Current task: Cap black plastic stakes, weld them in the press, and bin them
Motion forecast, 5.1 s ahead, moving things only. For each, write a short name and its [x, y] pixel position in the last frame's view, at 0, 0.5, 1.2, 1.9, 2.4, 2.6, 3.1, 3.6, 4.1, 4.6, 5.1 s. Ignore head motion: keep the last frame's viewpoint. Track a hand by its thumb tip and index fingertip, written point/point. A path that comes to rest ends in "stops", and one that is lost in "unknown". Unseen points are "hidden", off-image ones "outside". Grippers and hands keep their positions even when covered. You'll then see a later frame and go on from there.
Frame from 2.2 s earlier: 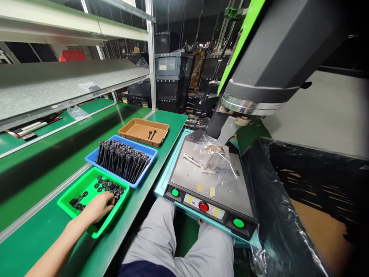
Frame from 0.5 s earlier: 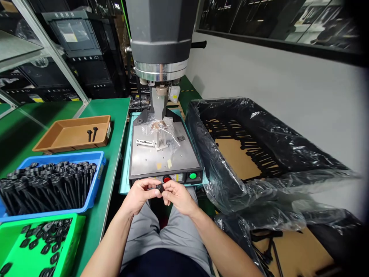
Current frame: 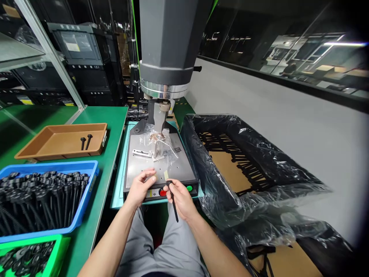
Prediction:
black plastic stake: [174, 202] [165, 188] [163, 145] [159, 142] [157, 142] [158, 147] stops
small black plastic cap: [169, 182] [160, 171] [164, 140] [159, 134] stops
left hand: [156, 178]/[156, 174] [161, 158]/[159, 156] [155, 152]/[152, 148] [150, 148]/[150, 145] [150, 150]/[150, 147] [152, 151]/[151, 149] [156, 153]/[155, 149] [142, 174]/[142, 173] [133, 194]/[126, 182] stops
right hand: [170, 184]/[167, 182] [158, 169]/[158, 171] [163, 145]/[164, 141] [156, 135]/[157, 131] [157, 135]/[156, 134] [166, 133]/[162, 132] [164, 150]/[163, 150] [188, 182]/[184, 178] [191, 188]/[197, 178] stops

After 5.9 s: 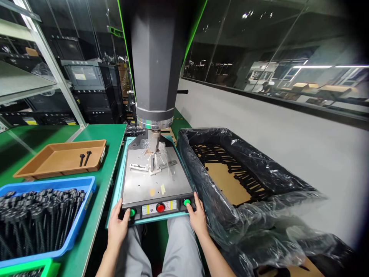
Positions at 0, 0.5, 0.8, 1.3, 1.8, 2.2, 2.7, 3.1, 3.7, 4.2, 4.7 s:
black plastic stake: [153, 162] [153, 162] [153, 162] [153, 162] [153, 162] [153, 162] [153, 162] [153, 162] [154, 156] [154, 161] [168, 166]
small black plastic cap: [154, 150] [154, 150] [154, 150] [154, 150] [154, 150] [154, 150] [154, 150] [154, 150] [155, 149] [157, 149] [157, 161]
right hand: [189, 203]/[195, 192] [190, 203]/[195, 192] [190, 203]/[195, 192] [190, 203]/[195, 192] [190, 203]/[195, 192] [190, 204]/[194, 192] [163, 201]/[161, 197] [157, 174]/[157, 164] [153, 152]/[153, 148] [157, 147]/[155, 148] [167, 151]/[164, 155]

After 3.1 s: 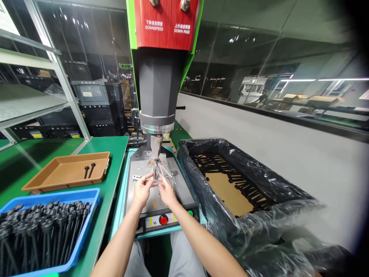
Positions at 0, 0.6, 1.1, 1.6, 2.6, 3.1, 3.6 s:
black plastic stake: [156, 171] [157, 167] [157, 172] [170, 177] [161, 213] [74, 233] hidden
small black plastic cap: [156, 162] [157, 160] [159, 160] [159, 172] [160, 211] [68, 233] hidden
left hand: [154, 178]/[153, 173] [157, 174]/[150, 159] [153, 176]/[143, 159] [150, 182]/[141, 167] [163, 222]/[165, 219] [82, 244]/[84, 243] [62, 247]/[63, 246]
right hand: [160, 184]/[159, 175] [156, 163]/[155, 159] [159, 158]/[157, 159] [168, 162]/[166, 166] [156, 217]/[159, 208] [152, 219]/[154, 206] [155, 225]/[156, 215]

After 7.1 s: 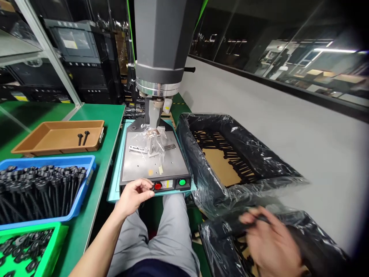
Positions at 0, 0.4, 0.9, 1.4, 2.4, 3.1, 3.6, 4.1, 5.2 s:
black plastic stake: [254, 218] [160, 188] [161, 186] [160, 184] [143, 162] [152, 141] stops
small black plastic cap: [152, 189] [159, 186] [161, 183] [160, 182] [149, 150] [155, 131] stops
left hand: [154, 193]/[151, 189] [160, 192]/[158, 187] [160, 188]/[158, 185] [159, 187]/[160, 184] [145, 148]/[142, 145] [141, 140]/[138, 136] [139, 140]/[137, 136] [137, 144]/[137, 136] [140, 142]/[137, 132]
right hand: [236, 211]/[239, 202] [158, 195]/[162, 187] [161, 191]/[162, 183] [158, 189]/[160, 180] [146, 151]/[148, 146] [153, 134]/[153, 129] [152, 133]/[151, 130] [161, 132]/[159, 131] [180, 143]/[175, 145]

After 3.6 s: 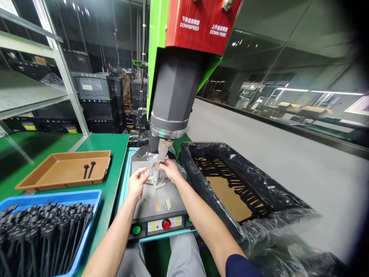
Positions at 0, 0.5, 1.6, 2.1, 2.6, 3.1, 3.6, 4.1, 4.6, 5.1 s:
left hand: [149, 173]/[146, 168] [146, 177]/[145, 168] [148, 174]/[144, 164] [140, 179]/[133, 171] [136, 226]/[125, 215] [136, 227]/[127, 216] [136, 227]/[127, 216] [144, 183]/[144, 181] [151, 177]/[148, 174] [151, 175]/[148, 171]
right hand: [160, 165]/[158, 162] [168, 164]/[165, 162] [186, 174]/[180, 176] [190, 182]/[188, 183] [195, 218]/[199, 209] [194, 219]/[200, 209] [194, 221]/[200, 211] [197, 221]/[199, 212] [161, 205]/[158, 197] [164, 171]/[164, 165]

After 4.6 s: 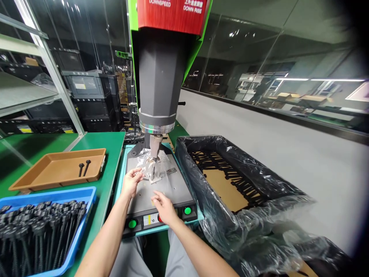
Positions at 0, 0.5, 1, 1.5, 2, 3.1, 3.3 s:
black plastic stake: [153, 170] [153, 170] [153, 168] [157, 205] [162, 200] [47, 246] outside
small black plastic cap: [155, 159] [155, 159] [156, 158] [157, 188] [161, 198] [45, 242] outside
left hand: [143, 172]/[141, 169] [144, 170]/[141, 166] [143, 167]/[142, 164] [143, 171]/[142, 168] [146, 199]/[146, 194] [55, 254]/[56, 251] outside
right hand: [154, 198]/[153, 191] [157, 165]/[157, 159] [155, 158]/[155, 156] [156, 188]/[156, 187] [159, 203]/[162, 188] [134, 230]/[132, 221] [135, 232]/[132, 225]

